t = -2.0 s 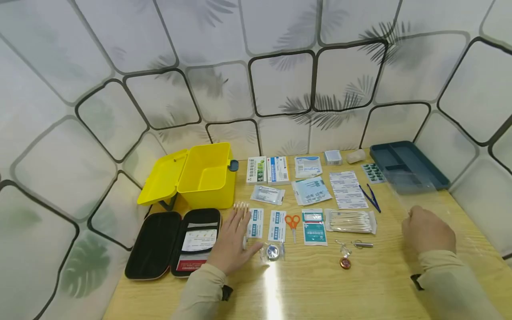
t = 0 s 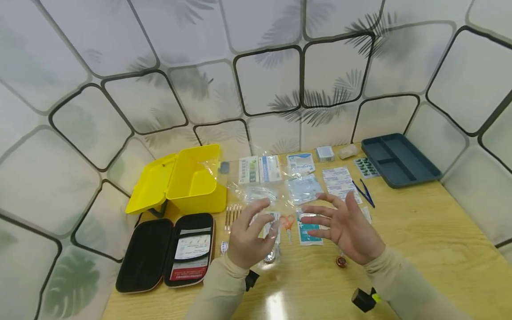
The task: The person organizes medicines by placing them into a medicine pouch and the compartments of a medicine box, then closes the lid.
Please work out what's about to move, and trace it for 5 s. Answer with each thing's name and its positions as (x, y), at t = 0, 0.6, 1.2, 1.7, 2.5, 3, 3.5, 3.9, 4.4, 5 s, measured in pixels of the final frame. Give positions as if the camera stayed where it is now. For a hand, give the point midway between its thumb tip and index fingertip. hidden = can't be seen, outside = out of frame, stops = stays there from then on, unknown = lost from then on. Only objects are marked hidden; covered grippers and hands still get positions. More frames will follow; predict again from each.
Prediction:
clear plastic bag: (254, 185) (277, 176) (282, 186) (275, 187) (275, 184) (276, 185) (275, 184) (276, 185) (272, 182) (263, 187)
white sheet of adhesive bandages: (340, 183) (340, 183) (340, 183) (340, 183) (340, 183) (339, 182) (337, 183) (336, 183) (348, 155) (307, 190)
left hand: (273, 220) (292, 222) (288, 219) (268, 209) (275, 204) (275, 204) (274, 203) (275, 203) (277, 200) (283, 196)
right hand: (329, 193) (311, 200) (289, 209) (301, 208) (347, 192) (350, 192) unknown

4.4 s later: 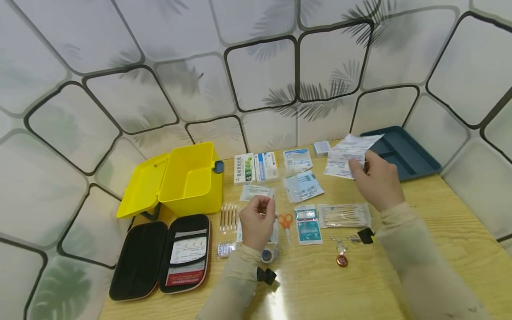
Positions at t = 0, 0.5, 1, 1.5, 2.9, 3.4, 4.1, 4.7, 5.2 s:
clear plastic bag: (268, 182) (259, 188) (245, 197) (261, 193) (298, 199) (304, 194) (300, 204) (295, 215) (245, 173)
white sheet of adhesive bandages: (350, 156) (307, 197) (306, 191) (297, 189) (319, 196) (313, 191) (289, 198) (267, 213) (222, 194)
left hand: (274, 201) (281, 197) (286, 199) (296, 204) unknown
right hand: (351, 169) (325, 210) (320, 207) (308, 210) (335, 193) (339, 188) (314, 203) (295, 219) unknown

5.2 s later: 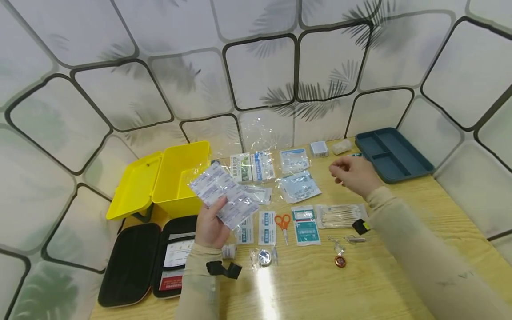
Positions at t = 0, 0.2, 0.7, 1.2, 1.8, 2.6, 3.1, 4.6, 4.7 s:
clear plastic bag: (244, 173) (238, 169) (240, 171) (266, 186) (276, 194) (293, 214) (294, 216) (227, 169) (229, 169)
white sheet of adhesive bandages: (224, 196) (221, 196) (224, 196) (237, 201) (247, 205) (269, 220) (272, 226) (215, 195) (216, 195)
large light blue dressing packet: (298, 187) (299, 187) (301, 181) (345, 151) (316, 177) (278, 198) (267, 203) (197, 176) (199, 176)
left hand: (225, 188) (216, 186) (219, 185) (236, 190) (245, 194) (273, 209) (273, 211) (208, 186) (211, 186)

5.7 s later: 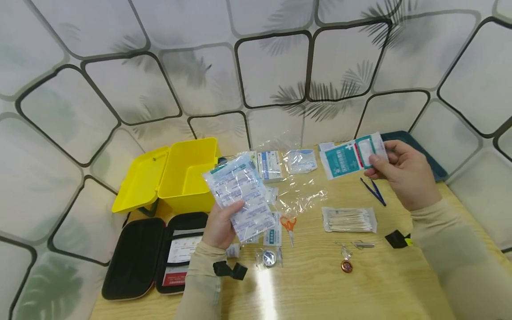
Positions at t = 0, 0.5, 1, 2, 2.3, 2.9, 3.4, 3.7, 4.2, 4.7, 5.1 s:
clear plastic bag: (266, 184) (278, 195) (286, 204) (295, 213) (299, 213) (302, 215) (302, 216) (258, 185) (224, 168) (234, 167) (244, 175)
white sheet of adhesive bandages: (244, 202) (253, 208) (262, 213) (266, 215) (268, 204) (274, 204) (277, 207) (231, 188) (202, 181) (211, 181) (223, 184)
large light blue dressing packet: (234, 177) (245, 180) (257, 185) (268, 186) (272, 188) (277, 188) (276, 188) (223, 172) (192, 167) (201, 167) (213, 169)
teal and white sachet: (354, 156) (322, 179) (307, 197) (284, 221) (280, 228) (277, 233) (277, 238) (245, 218) (222, 204) (230, 206) (239, 211)
teal and white sachet: (271, 195) (271, 195) (271, 195) (271, 195) (271, 195) (271, 195) (271, 195) (271, 195) (271, 195) (268, 197) (297, 194)
left hand: (242, 191) (251, 197) (261, 201) (272, 206) (276, 208) (281, 209) (282, 212) (241, 192) (206, 182) (215, 183) (226, 185)
right hand: (371, 152) (337, 173) (320, 188) (301, 208) (293, 215) (299, 215) (300, 203) (323, 177) (289, 199) (275, 201) (303, 192)

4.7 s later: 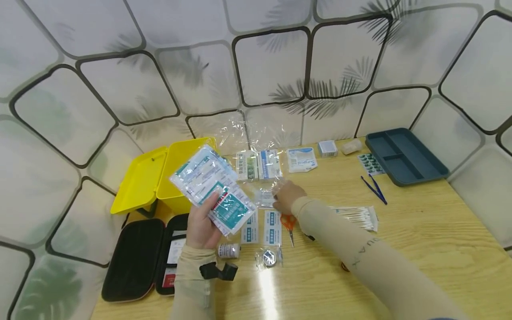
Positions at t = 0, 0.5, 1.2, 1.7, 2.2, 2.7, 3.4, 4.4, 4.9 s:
clear plastic bag: (232, 167) (243, 175) (257, 182) (268, 188) (272, 192) (281, 201) (296, 218) (294, 213) (291, 209)
white sheet of adhesive bandages: (209, 181) (222, 184) (230, 187) (239, 191) (242, 193) (249, 196) (264, 206) (266, 197) (263, 195)
large light blue dressing packet: (198, 167) (211, 169) (221, 170) (233, 173) (237, 174) (246, 177) (266, 187) (264, 184) (259, 182)
teal and white sachet: (228, 207) (237, 212) (243, 215) (250, 222) (251, 223) (254, 229) (265, 239) (267, 234) (266, 231)
teal and white sachet: (266, 197) (296, 194) (349, 166) (321, 175) (356, 148) (323, 188) (299, 215) (289, 229) (289, 224)
left hand: (213, 184) (224, 185) (233, 187) (245, 193) (246, 193) (251, 197) (268, 208) (268, 203) (265, 201)
right hand: (275, 201) (303, 191) (361, 163) (334, 169) (367, 151) (335, 176) (308, 211) (299, 220) (298, 216)

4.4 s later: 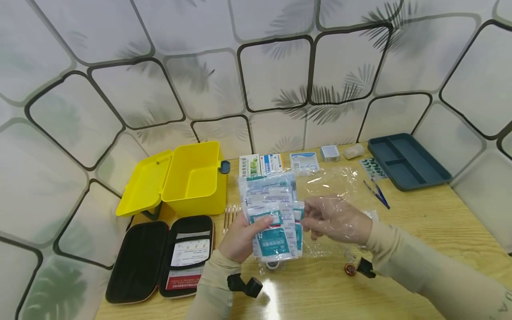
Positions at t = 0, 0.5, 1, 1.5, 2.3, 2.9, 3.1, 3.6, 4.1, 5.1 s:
clear plastic bag: (298, 215) (294, 211) (232, 169) (228, 170) (230, 172) (233, 169) (237, 170) (277, 190) (301, 216) (307, 220)
white sheet of adhesive bandages: (270, 199) (266, 197) (208, 180) (204, 181) (207, 183) (209, 180) (213, 179) (249, 190) (270, 204) (278, 208)
large light blue dressing packet: (268, 186) (263, 184) (196, 170) (192, 170) (196, 172) (199, 168) (203, 169) (244, 175) (269, 189) hidden
teal and white sachet: (270, 236) (269, 233) (229, 205) (226, 204) (229, 207) (231, 206) (233, 207) (257, 221) (277, 237) (281, 241)
teal and white sachet: (294, 228) (293, 223) (244, 182) (239, 182) (244, 185) (246, 183) (249, 185) (280, 208) (304, 228) (308, 232)
white and blue twin wipe packet: (276, 233) (276, 233) (276, 233) (274, 231) (281, 214) (289, 207) (302, 191) (333, 173) (310, 194) (276, 189)
left hand: (271, 205) (269, 203) (215, 183) (208, 183) (211, 186) (213, 181) (217, 182) (252, 195) (277, 206) (283, 210)
right hand: (303, 221) (301, 218) (321, 178) (273, 226) (282, 206) (298, 203) (315, 189) (350, 172) (326, 188) (308, 193)

